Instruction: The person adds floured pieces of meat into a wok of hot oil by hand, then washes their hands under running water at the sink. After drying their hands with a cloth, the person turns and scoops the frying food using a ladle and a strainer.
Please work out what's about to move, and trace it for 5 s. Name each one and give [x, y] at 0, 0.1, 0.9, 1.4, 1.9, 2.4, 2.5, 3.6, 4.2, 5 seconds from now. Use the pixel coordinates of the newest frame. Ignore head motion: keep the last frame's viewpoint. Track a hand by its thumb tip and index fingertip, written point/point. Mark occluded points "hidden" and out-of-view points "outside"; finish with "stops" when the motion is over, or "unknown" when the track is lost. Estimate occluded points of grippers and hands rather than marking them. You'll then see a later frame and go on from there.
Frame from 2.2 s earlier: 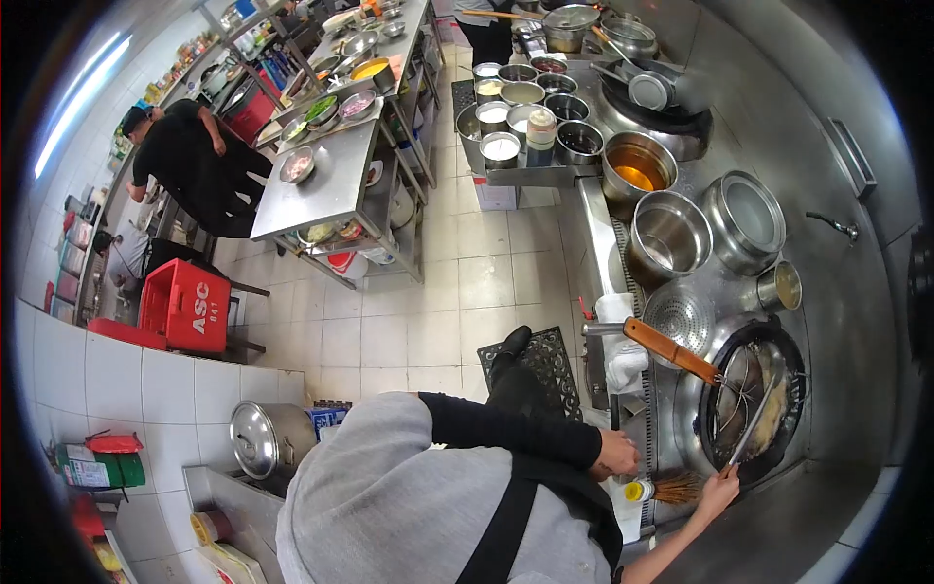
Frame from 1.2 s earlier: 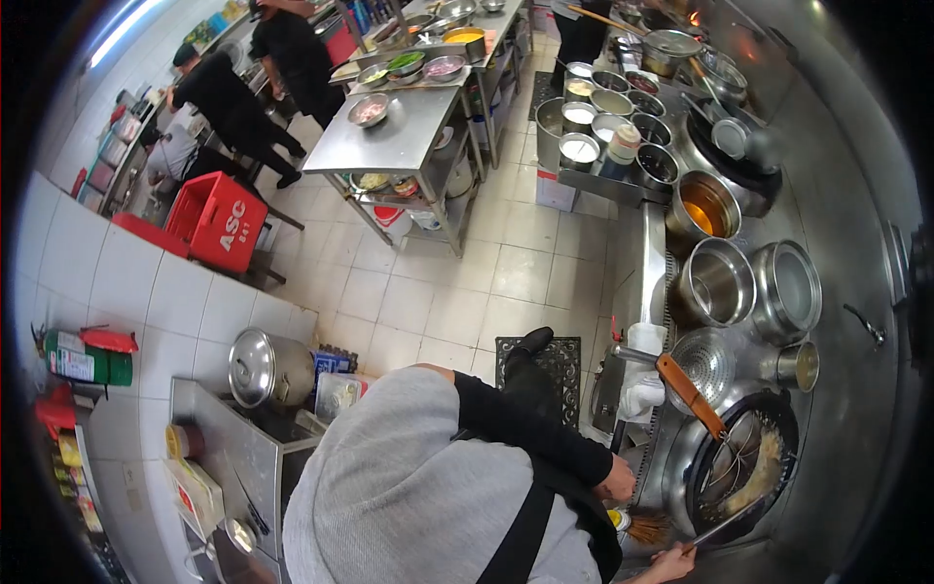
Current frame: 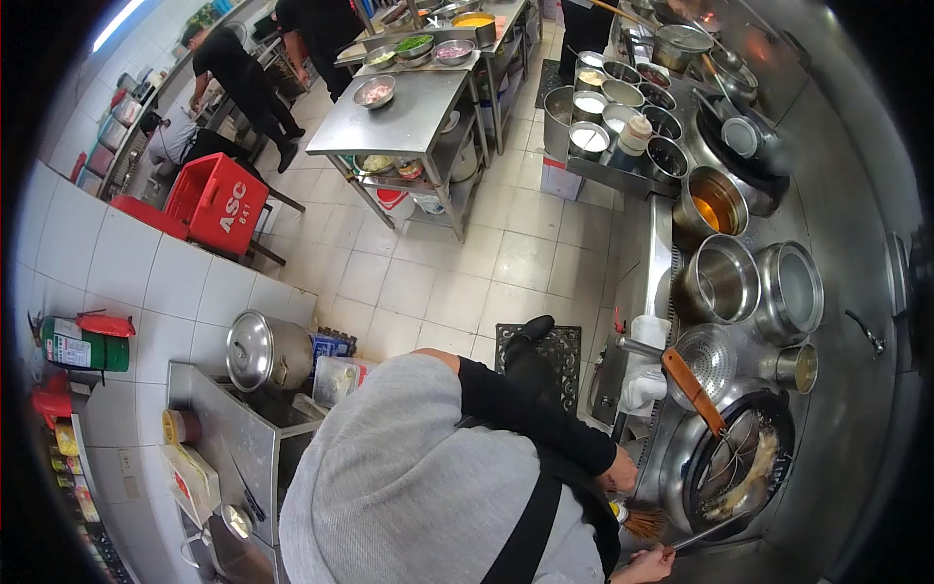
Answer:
long steel ladle: [715, 526] [717, 525] [714, 535] [713, 535] [715, 535] [714, 541] [715, 545] [763, 489] [761, 480] [754, 517]
right hand: [664, 544]/[665, 546] [664, 543]/[665, 545] [660, 550]/[659, 551] [660, 548]/[659, 549] [658, 550]/[665, 550] [653, 559]/[666, 560] [653, 562]/[664, 563] [712, 516]/[714, 515] [725, 499]/[723, 501] [707, 548]/[705, 546]

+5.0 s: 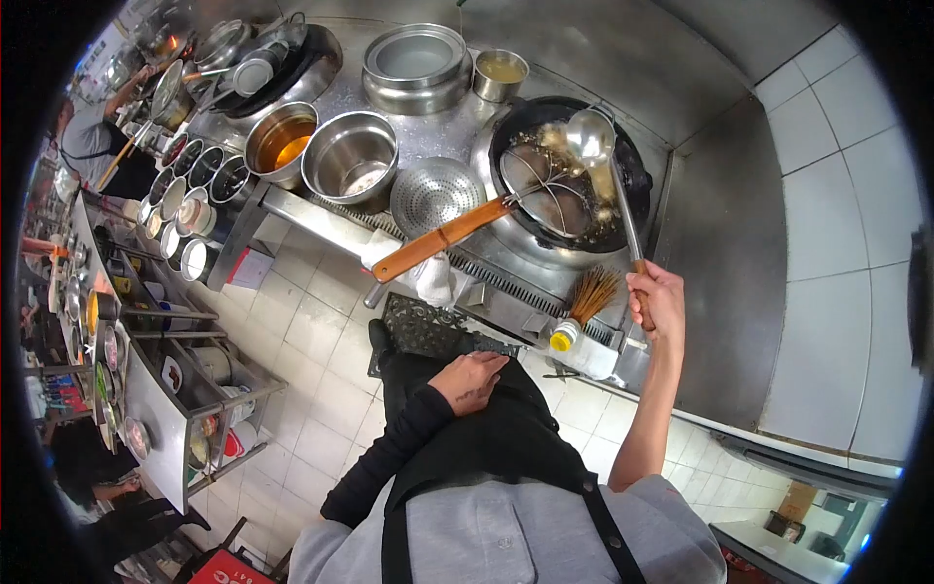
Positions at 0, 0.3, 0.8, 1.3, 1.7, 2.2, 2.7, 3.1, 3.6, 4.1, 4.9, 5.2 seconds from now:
long steel ladle: [619, 197] [621, 181] [583, 170] [594, 174] [643, 210] [650, 268] [639, 274] [635, 252] [649, 259] [633, 272] [648, 236] [632, 243]
left hand: [494, 378]/[506, 357] [502, 379]/[516, 361] [497, 379]/[508, 360] [500, 378]/[514, 359] [480, 360]/[481, 365] [479, 349]/[481, 358] [483, 353]/[488, 363] [489, 357]/[494, 365] [486, 362]/[490, 370] [489, 365]/[494, 372] [477, 342]/[501, 328] [419, 281]/[436, 235]
right hand: [631, 270]/[627, 270] [621, 260]/[621, 262] [593, 235]/[595, 237] [625, 227]/[610, 222] [644, 297]/[642, 291] [635, 356]/[635, 356] [621, 337]/[618, 333] [629, 339]/[625, 331] [625, 346]/[625, 341] [606, 347]/[607, 349] [617, 343]/[629, 323] [619, 320]/[620, 314]

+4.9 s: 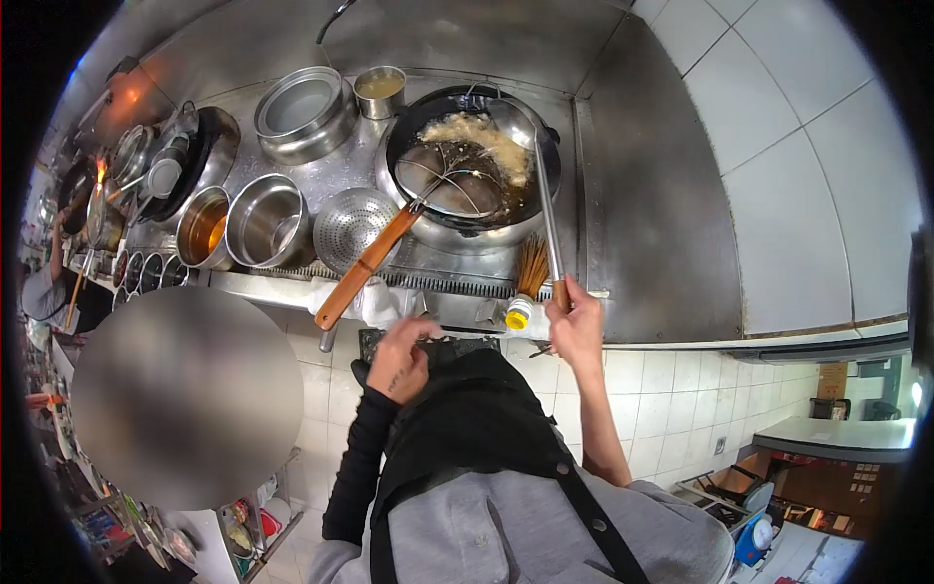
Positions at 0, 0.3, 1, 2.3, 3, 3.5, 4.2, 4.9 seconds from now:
long steel ladle: [544, 187] [531, 202] [535, 282] hidden hidden hidden hidden hidden
left hand: [412, 349]/[428, 329] [353, 312]/[352, 264] [389, 380]/[397, 357] [235, 469]/[243, 467] [288, 492]/[301, 488] [296, 465]/[305, 469] [224, 467]/[232, 454] [207, 459]/[216, 440]
right hand: [551, 303]/[559, 278] [549, 279]/[549, 273] [540, 345]/[552, 328] [258, 475]/[258, 464] [302, 539]/[311, 530] [286, 530]/[297, 524] [212, 474]/[229, 474] [209, 469]/[221, 476]

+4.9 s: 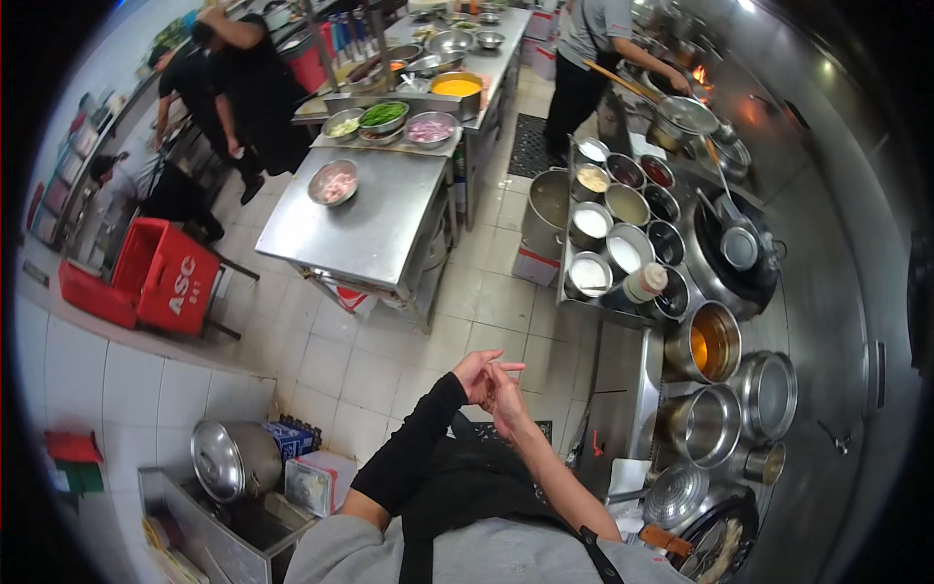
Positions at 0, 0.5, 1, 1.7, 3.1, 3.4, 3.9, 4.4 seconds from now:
left hand: [500, 348]/[524, 366] [496, 394]/[489, 375] [501, 423]/[497, 394] [503, 445]/[501, 420] [614, 561]/[644, 562] [638, 541]/[675, 549] [653, 546]/[681, 556] [660, 553]/[683, 560]
right hand: [496, 363]/[476, 362] [494, 395]/[492, 378] [463, 393]/[463, 385] [476, 421]/[479, 428] outside/[652, 578] outside outside outside

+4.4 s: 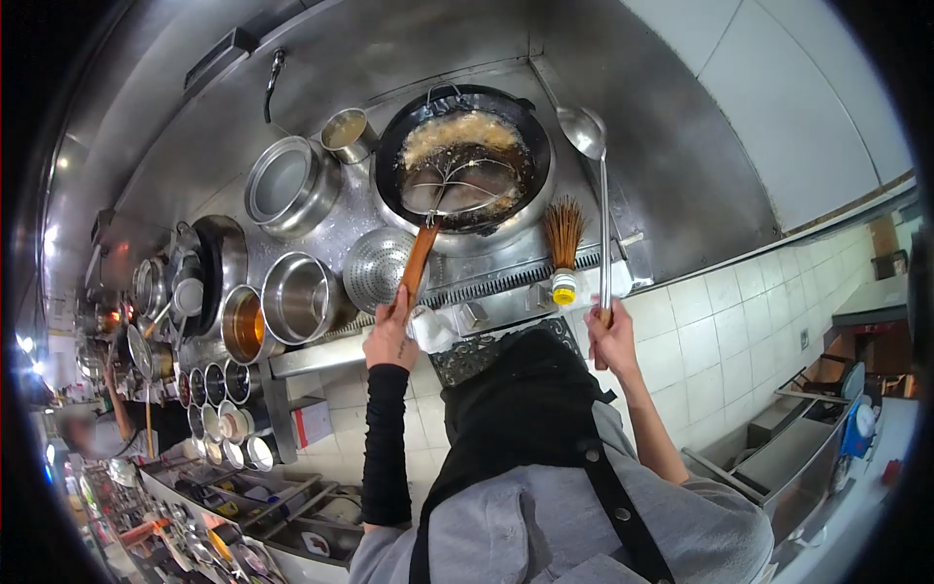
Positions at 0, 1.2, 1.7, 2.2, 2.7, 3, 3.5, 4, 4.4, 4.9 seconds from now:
long steel ladle: [603, 201] [570, 193] [572, 190] [548, 176] [500, 163] [524, 168] [499, 170] [505, 227] [520, 216] [467, 203]
wire strainer with wooden handle: [430, 225] [444, 221] [445, 189] [443, 178] [433, 179] [430, 185] [421, 170] [415, 179] [409, 224] [323, 196]
square piece of fried pork: hidden hidden [467, 166] [467, 166] [463, 162] [449, 159] [432, 147] [455, 183] [479, 170] [387, 247]
left hand: [401, 334]/[403, 288] [424, 333]/[420, 284] [442, 305]/[436, 258] [439, 294]/[436, 254] [417, 292]/[424, 266] [418, 302]/[423, 271] [440, 341]/[427, 284] [433, 383]/[420, 317] [422, 396]/[409, 337] [383, 388]/[351, 324]
right hand: [589, 312]/[594, 313] [583, 283]/[580, 264] [588, 285]/[590, 257] [572, 256]/[573, 236] [538, 253]/[538, 229] [543, 238]/[545, 226] [516, 235]/[521, 237] [544, 283]/[544, 285] [561, 303]/[561, 302] [530, 312]/[526, 276]

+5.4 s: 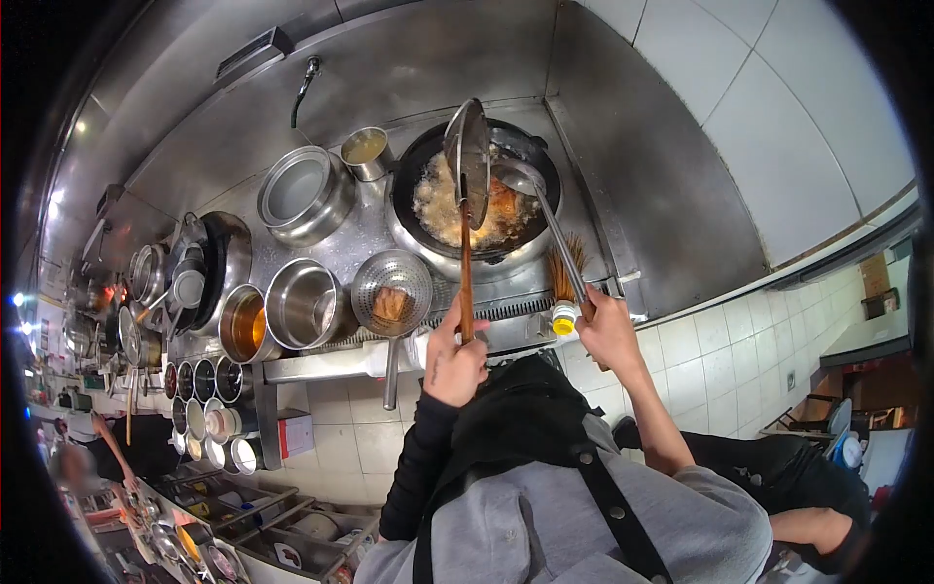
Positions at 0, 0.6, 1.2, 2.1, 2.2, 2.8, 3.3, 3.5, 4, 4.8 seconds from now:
long steel ladle: [552, 223] [546, 216] [549, 196] [543, 187] [541, 191] [513, 193] [542, 175] [526, 219] [509, 176] [497, 201]
wire strainer with wooden handle: [466, 204] [482, 196] [467, 210] [479, 209] [482, 205] [484, 227] [473, 203] [472, 221] [440, 236] [464, 237]
fried chicken leg: [502, 203] [502, 203] [499, 181] [446, 180] [448, 172] [470, 199] [459, 170] [468, 186] [442, 195] [460, 200]
left hand: [476, 348]/[464, 291] [505, 280]/[495, 251] [458, 309]/[462, 278] [462, 352]/[469, 317] [461, 354]/[467, 318] [471, 361]/[474, 327] [468, 362]/[469, 324] [461, 365]/[462, 327] [442, 387]/[440, 348] [488, 390]/[482, 349]
right hand: [587, 318]/[587, 300] [541, 283]/[544, 285] [571, 298]/[576, 268] [568, 287]/[571, 260] [565, 288]/[565, 271] [554, 282]/[553, 258] [566, 276]/[566, 253] [567, 260]/[556, 260] [563, 263]/[555, 231] [519, 292]/[522, 269]

